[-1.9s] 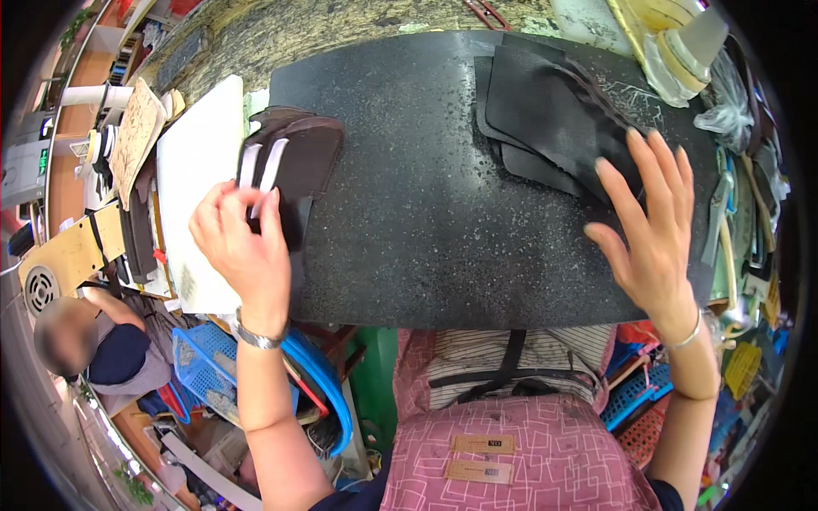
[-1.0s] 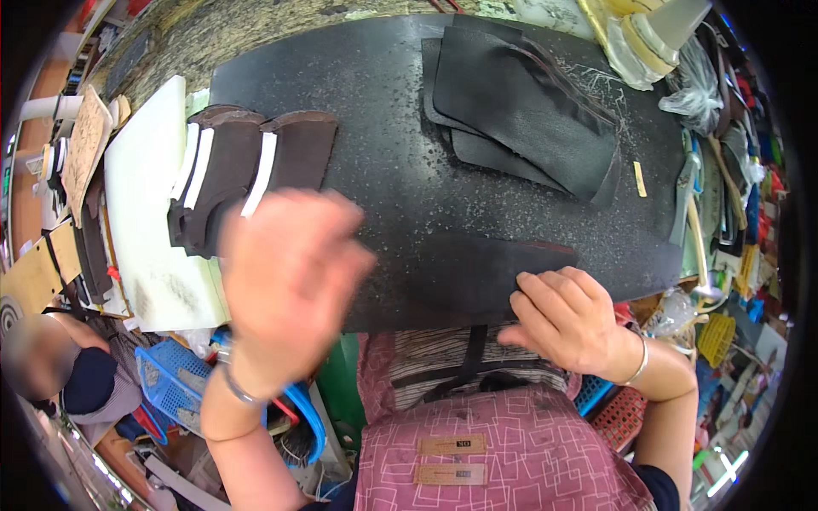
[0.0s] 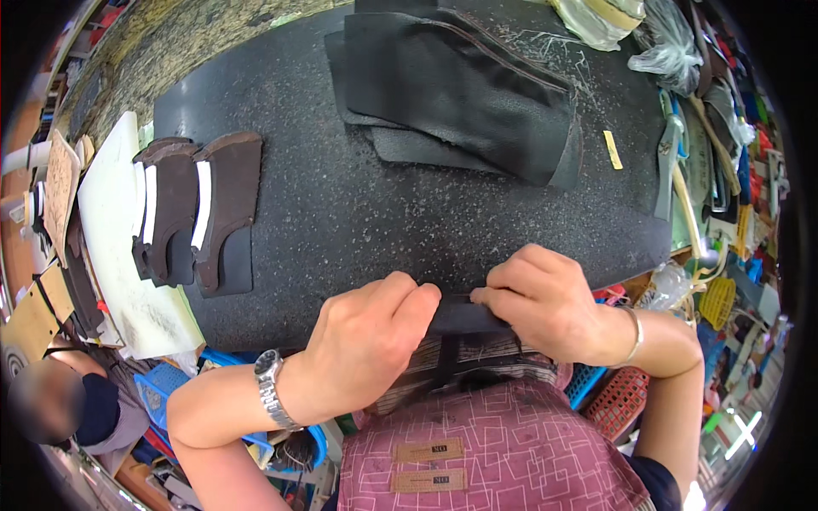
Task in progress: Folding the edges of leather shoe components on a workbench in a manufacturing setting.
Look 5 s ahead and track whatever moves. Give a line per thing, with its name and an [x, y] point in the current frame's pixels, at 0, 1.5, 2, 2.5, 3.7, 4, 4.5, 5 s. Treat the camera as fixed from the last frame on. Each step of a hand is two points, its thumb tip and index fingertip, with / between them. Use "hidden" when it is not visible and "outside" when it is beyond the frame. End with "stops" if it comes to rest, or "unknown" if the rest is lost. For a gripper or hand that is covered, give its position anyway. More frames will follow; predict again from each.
black and brown leather shoe piece: [460, 316] [456, 315] [485, 324] [453, 310] [429, 134] stops
black and brown leather shoe piece: [227, 207] [227, 207] [227, 207] [227, 207] [421, 279] [436, 320] [451, 347] [440, 329]
left hand: [412, 323]/[429, 303] [438, 352]/[446, 316] [430, 340]/[464, 312] [379, 352]/[405, 322] [394, 323]/[391, 260] [381, 340]/[388, 332] [396, 347]/[408, 322] [395, 319]/[401, 301]
right hand: [500, 324]/[487, 302] [490, 329]/[468, 293] [536, 303]/[516, 289] [527, 320]/[500, 304] [487, 310]/[473, 278] [475, 338]/[457, 315] [504, 339]/[469, 314] [476, 327]/[443, 292]

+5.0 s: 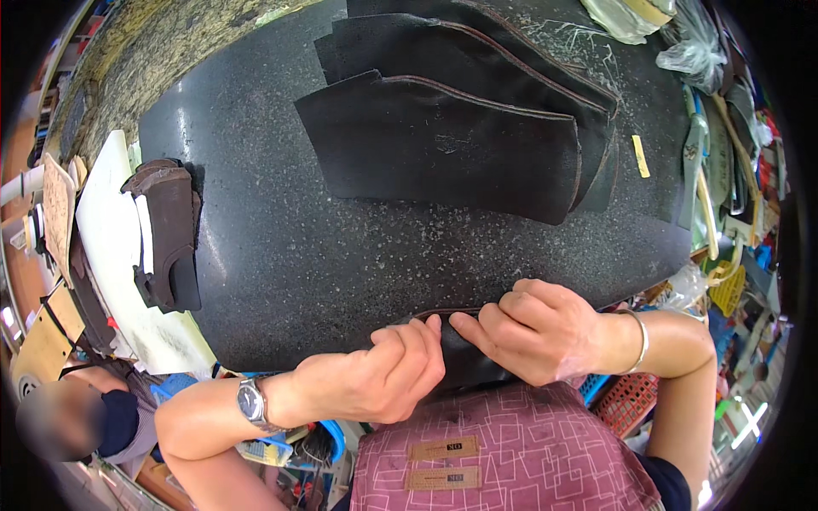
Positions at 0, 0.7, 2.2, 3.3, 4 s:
black and brown leather shoe piece: [460, 351] [480, 344] [521, 139] stops
black and brown leather shoe piece: [170, 234] [170, 234] [365, 311] [460, 358] [426, 335]
left hand: [414, 338]/[420, 322] [444, 365]/[472, 335] [335, 349]/[330, 347] [411, 344]/[430, 322] [436, 392]/[447, 359]
right hand: [496, 344]/[463, 313] [517, 360]/[508, 333] [501, 301]/[488, 250] [504, 338]/[477, 316] [489, 345]/[463, 315]

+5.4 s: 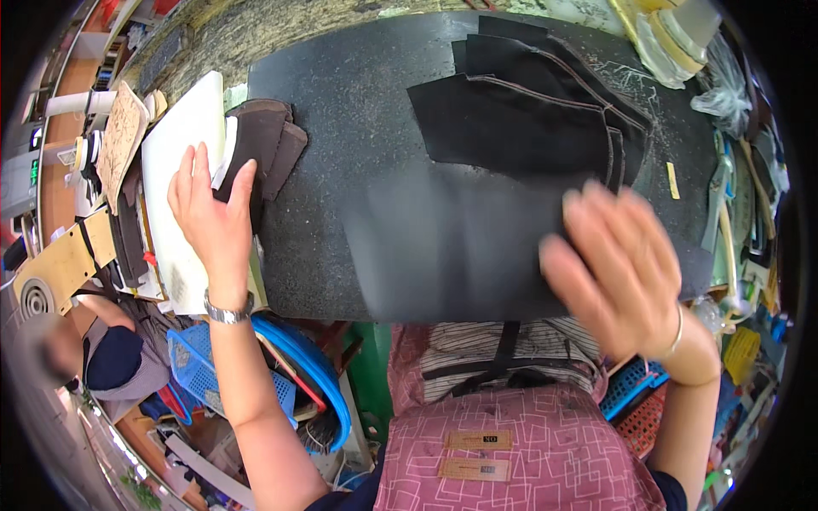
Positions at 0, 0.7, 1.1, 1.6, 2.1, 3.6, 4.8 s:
black and brown leather shoe piece: [467, 245] [491, 145] [491, 145] [491, 145] [491, 145] [491, 145] hidden
black and brown leather shoe piece: [253, 143] [487, 272] [491, 298] [504, 321] [489, 319] [507, 297] [505, 110]
black and brown leather shoe piece: [289, 153] [289, 153] [289, 153] [289, 153] [289, 153] [289, 153] [396, 212]
left hand: [248, 175]/[232, 165] [462, 314]/[461, 251] [448, 330]/[450, 330] [469, 309]/[490, 281] [446, 304]/[449, 285] [304, 233]/[298, 219] [352, 234]/[349, 220]
right hand: [565, 259]/[546, 229] [535, 305]/[529, 274] [532, 312]/[528, 299] [543, 318]/[525, 287] [534, 330]/[511, 289] [579, 320]/[563, 302] [551, 198]/[541, 154]

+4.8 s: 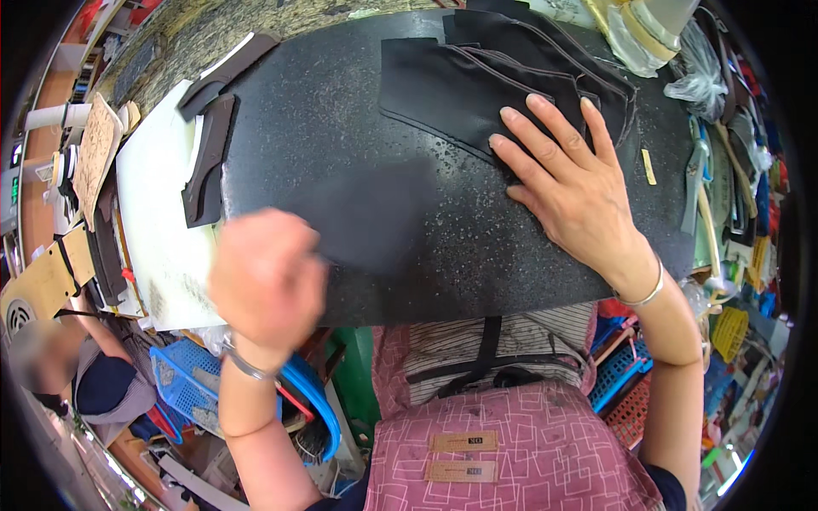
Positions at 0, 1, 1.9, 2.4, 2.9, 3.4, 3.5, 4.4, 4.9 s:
black and brown leather shoe piece: [467, 105] [507, 170] stops
black and brown leather shoe piece: [358, 217] [497, 394] [478, 301] [513, 317] [514, 294] [406, 151] [437, 102] [458, 110] [458, 110]
black and brown leather shoe piece: [230, 73] [230, 73] [230, 73] [230, 73] [230, 73] [224, 63] [224, 48] [470, 284] [489, 352]
left hand: [316, 243]/[312, 230] [438, 363]/[449, 342] [471, 357]/[487, 312] [478, 338]/[503, 312] [455, 341]/[480, 300] [227, 67]/[223, 44] [207, 56]/[203, 44] [439, 356]/[457, 293] [439, 345]/[450, 322]
right hand: [519, 190]/[505, 146] [538, 354]/[516, 331] [521, 323]/[507, 288] [566, 320]/[546, 296] [572, 312]/[546, 285] [501, 214]/[474, 166] [486, 172]/[469, 130] [504, 307]/[503, 273] [541, 338]/[530, 313]

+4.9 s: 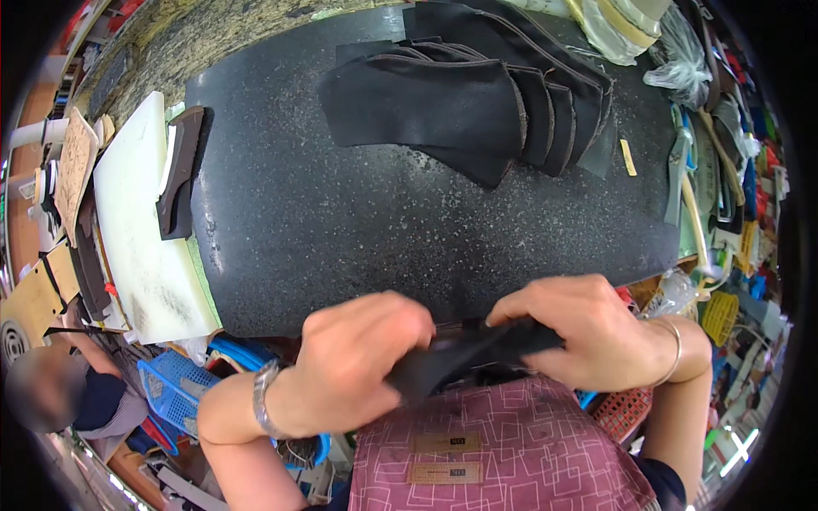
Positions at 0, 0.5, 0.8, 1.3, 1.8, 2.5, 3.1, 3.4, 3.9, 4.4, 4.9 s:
black and brown leather shoe piece: [467, 355] [458, 332] [442, 327] [487, 322] [492, 314] [412, 320] [417, 123] stops
black and brown leather shoe piece: [180, 172] [180, 172] [180, 172] [180, 172] [180, 172] [180, 172] [418, 248] [432, 280] [470, 402] [464, 328] [490, 325]
left hand: [416, 348]/[423, 326] [420, 316]/[435, 296] [388, 295]/[391, 283] [436, 336]/[456, 308] [448, 334]/[477, 311] [248, 207]/[233, 180] [412, 299]/[417, 287] [413, 314]/[404, 245] [412, 381]/[417, 370] [421, 310]/[438, 289] [450, 366]/[479, 312]
right hand: [520, 340]/[506, 315] [499, 322]/[475, 292] [496, 322]/[468, 290] [534, 318]/[516, 286] [564, 303]/[547, 278] [496, 329]/[465, 312] [487, 256]/[477, 212] [493, 310]/[481, 275] [520, 358]/[501, 343] [501, 321]/[477, 289] [524, 325]/[510, 282]

